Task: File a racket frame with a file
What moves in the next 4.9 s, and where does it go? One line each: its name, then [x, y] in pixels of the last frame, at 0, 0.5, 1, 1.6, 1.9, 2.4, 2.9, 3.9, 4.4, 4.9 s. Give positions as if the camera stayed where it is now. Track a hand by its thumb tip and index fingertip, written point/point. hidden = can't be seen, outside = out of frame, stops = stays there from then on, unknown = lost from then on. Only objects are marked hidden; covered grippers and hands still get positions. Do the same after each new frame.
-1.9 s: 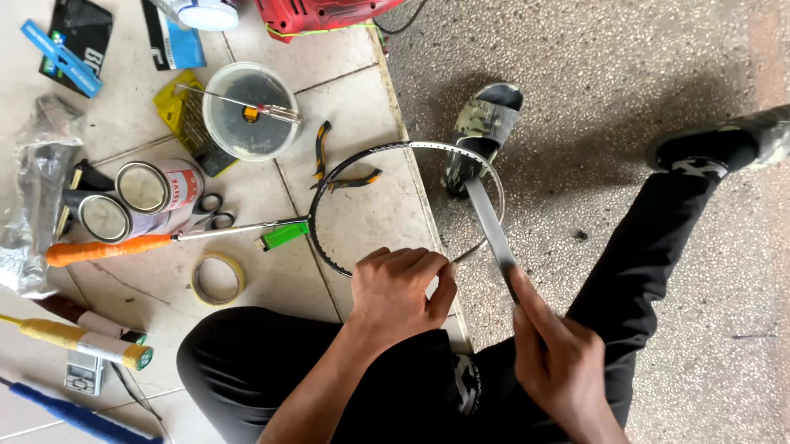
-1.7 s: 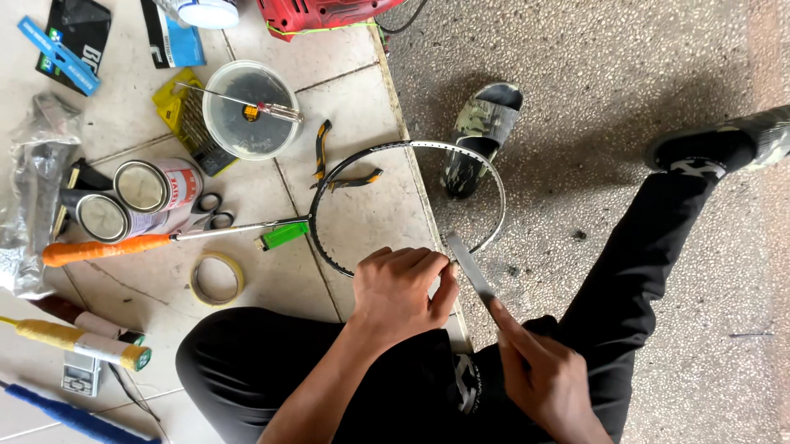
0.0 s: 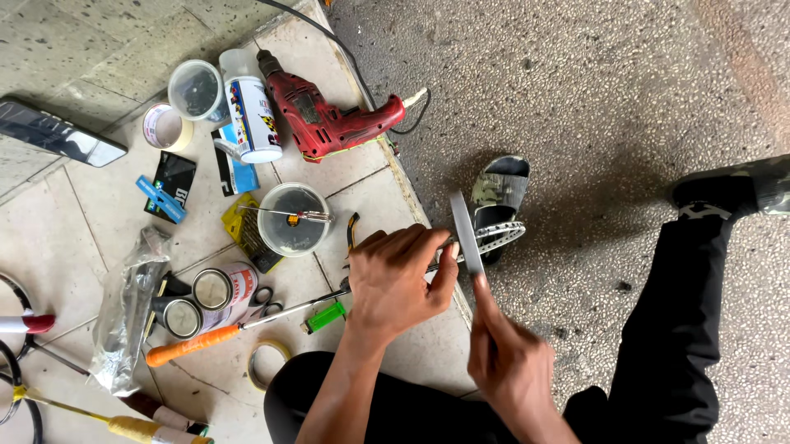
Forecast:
flat metal file with dark blue handle: [472, 253] [488, 289] [518, 258] [515, 255] [475, 225] [491, 281] [524, 279] [467, 196] [471, 253] [470, 271]
left hand: [448, 244]/[440, 250] [450, 245]/[447, 241] [452, 245]/[450, 239] [453, 248]/[450, 244] [454, 248]/[451, 244] [451, 249]/[449, 243] [449, 250]/[446, 248] [446, 239]/[449, 236] [447, 234]/[448, 232] [444, 231]/[446, 230]
right hand: [481, 317]/[480, 282] [499, 348]/[501, 314] [522, 339]/[530, 295] [522, 337]/[532, 285] [490, 287]/[489, 243] [501, 345]/[505, 302] [531, 354]/[539, 309] [478, 260]/[473, 219] [479, 302]/[476, 270] [483, 325]/[477, 291]

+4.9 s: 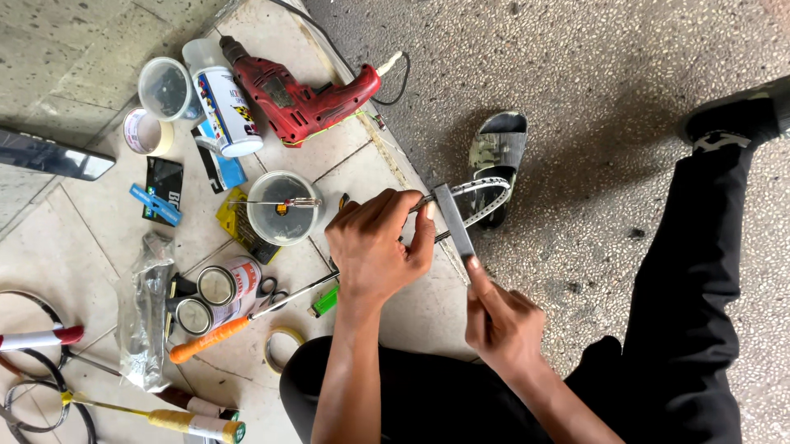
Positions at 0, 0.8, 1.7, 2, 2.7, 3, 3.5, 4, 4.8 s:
black and white badminton racket with orange grip: [333, 274] [329, 272] [337, 279] [337, 280] [330, 276] [326, 279] [325, 279] [319, 280] [318, 279]
flat metal file with dark blue handle: [462, 241] [433, 157] [455, 213] [456, 216] [437, 199] [431, 197] [432, 164] [430, 165] [429, 181]
left hand: [422, 204]/[425, 203] [419, 200]/[419, 198] [422, 205]/[417, 208] [424, 206]/[419, 207] [411, 194]/[412, 192] [409, 187]/[407, 188] [406, 182]/[406, 183] [404, 181]/[403, 180] [402, 187]/[401, 178]
right hand: [481, 293]/[469, 260] [450, 222]/[438, 185] [473, 278]/[469, 233] [475, 285]/[472, 237] [453, 253]/[447, 217] [441, 243]/[437, 215] [437, 214]/[439, 184] [444, 217]/[439, 190] [440, 230]/[434, 201]

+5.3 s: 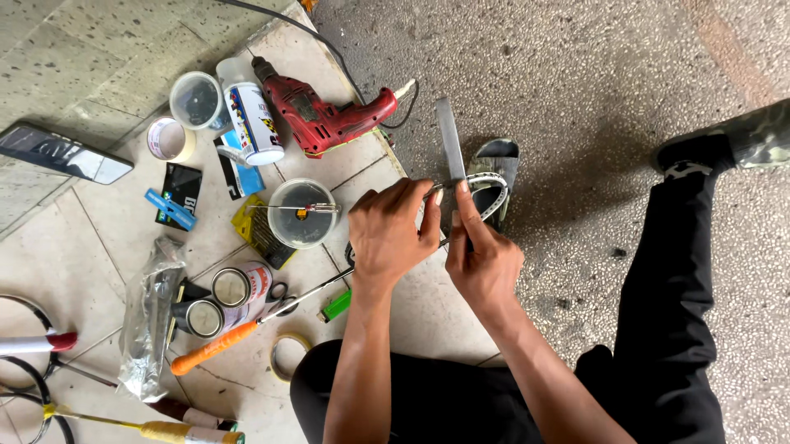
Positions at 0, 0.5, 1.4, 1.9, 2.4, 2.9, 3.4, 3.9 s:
flat metal file with dark blue handle: [456, 163] [451, 189] [449, 181] [453, 177] [453, 174] [458, 174] [455, 178] [446, 194]
left hand: [432, 195]/[432, 189] [431, 186]/[431, 181] stops
right hand: [465, 220]/[459, 185] [456, 236]/[455, 207] [448, 226]/[449, 199] [449, 223]/[452, 196] [451, 219]/[457, 192] [455, 216]/[459, 186] [450, 220]/[456, 195] [445, 236]/[450, 209]

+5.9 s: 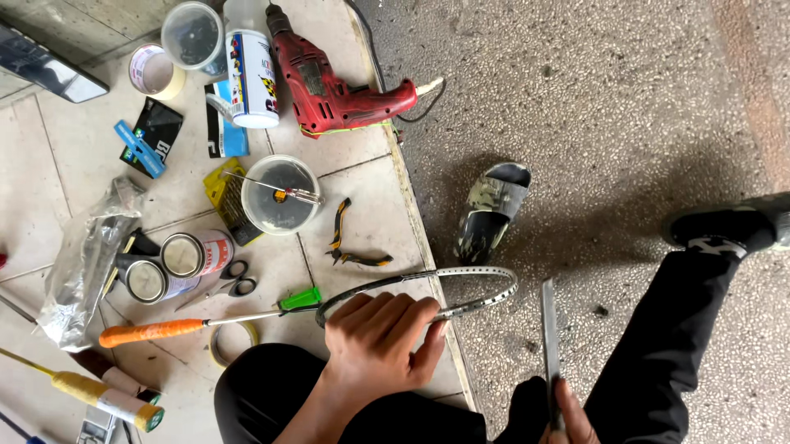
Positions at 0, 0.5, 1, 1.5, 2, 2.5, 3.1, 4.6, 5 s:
black and white badminton racket with orange grip: [321, 310] [331, 295] [322, 301] [316, 316] [312, 326] [315, 326] [321, 326] [318, 327] [313, 323]
flat metal file with dark blue handle: hidden hidden [489, 360] [517, 343] [498, 288] [468, 271] [464, 284] [491, 287] [479, 368]

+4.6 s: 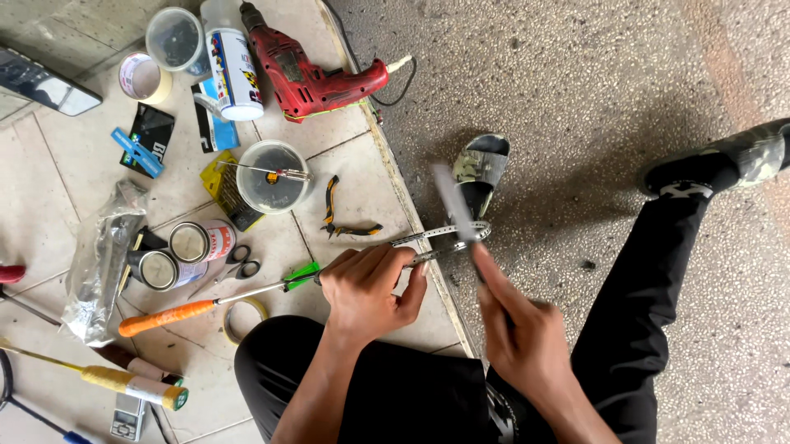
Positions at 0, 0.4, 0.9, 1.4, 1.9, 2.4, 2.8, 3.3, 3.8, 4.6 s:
black and white badminton racket with orange grip: [318, 275] [314, 271] [312, 274] [309, 282] [284, 304] [287, 299] [298, 281] [292, 283] [296, 254] [288, 257]
flat metal file with dark blue handle: [464, 227] [465, 304] [477, 284] [530, 198] [530, 207] [529, 210] [521, 170] [527, 158] [515, 263] [430, 232]
left hand: [417, 263]/[407, 268] [418, 260]/[407, 271] [418, 257]/[405, 267] [419, 277]/[410, 274] [400, 344]/[387, 331] [405, 341]/[398, 325] [310, 394]/[278, 376] [264, 280]/[279, 245] [334, 240]/[337, 223] [339, 245]/[347, 229]
right hand: [484, 303]/[482, 257] [484, 361]/[480, 325] [488, 352]/[489, 305] [513, 252]/[515, 210] [521, 275]/[503, 248] [514, 261]/[497, 237] [500, 232]/[498, 180] [499, 202]/[503, 181] [523, 290]/[514, 295] [451, 270]/[435, 245]

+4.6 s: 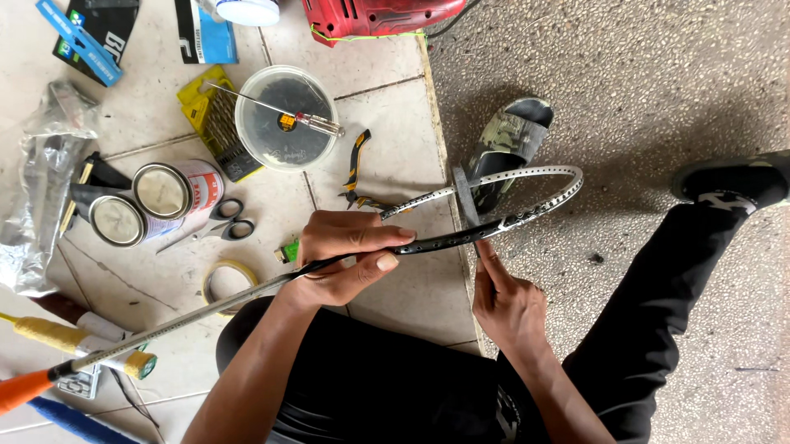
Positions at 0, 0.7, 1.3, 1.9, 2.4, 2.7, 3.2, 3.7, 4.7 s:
black and white badminton racket with orange grip: [323, 263] [316, 252] [310, 239] [310, 243] [309, 247] [310, 246] [309, 240] [313, 218] [317, 241]
flat metal file with dark blue handle: [473, 220] [467, 203] [483, 208] [471, 225] [468, 209] [469, 207] [458, 172] [503, 224] [469, 197]
left hand: [393, 253]/[411, 234] [389, 242]/[407, 221] [383, 222]/[401, 200] [384, 233]/[402, 208] [390, 238]/[409, 215] [390, 235]/[409, 214] [389, 226]/[407, 204] [373, 205]/[384, 176] [392, 229]/[414, 206]
right hand: [491, 269]/[477, 237] [482, 252]/[466, 223] [496, 262]/[483, 224] [483, 272]/[479, 241] [482, 267]/[478, 236] [488, 262]/[470, 230] [471, 225]/[453, 197] [506, 281]/[509, 248] [486, 252]/[473, 217]

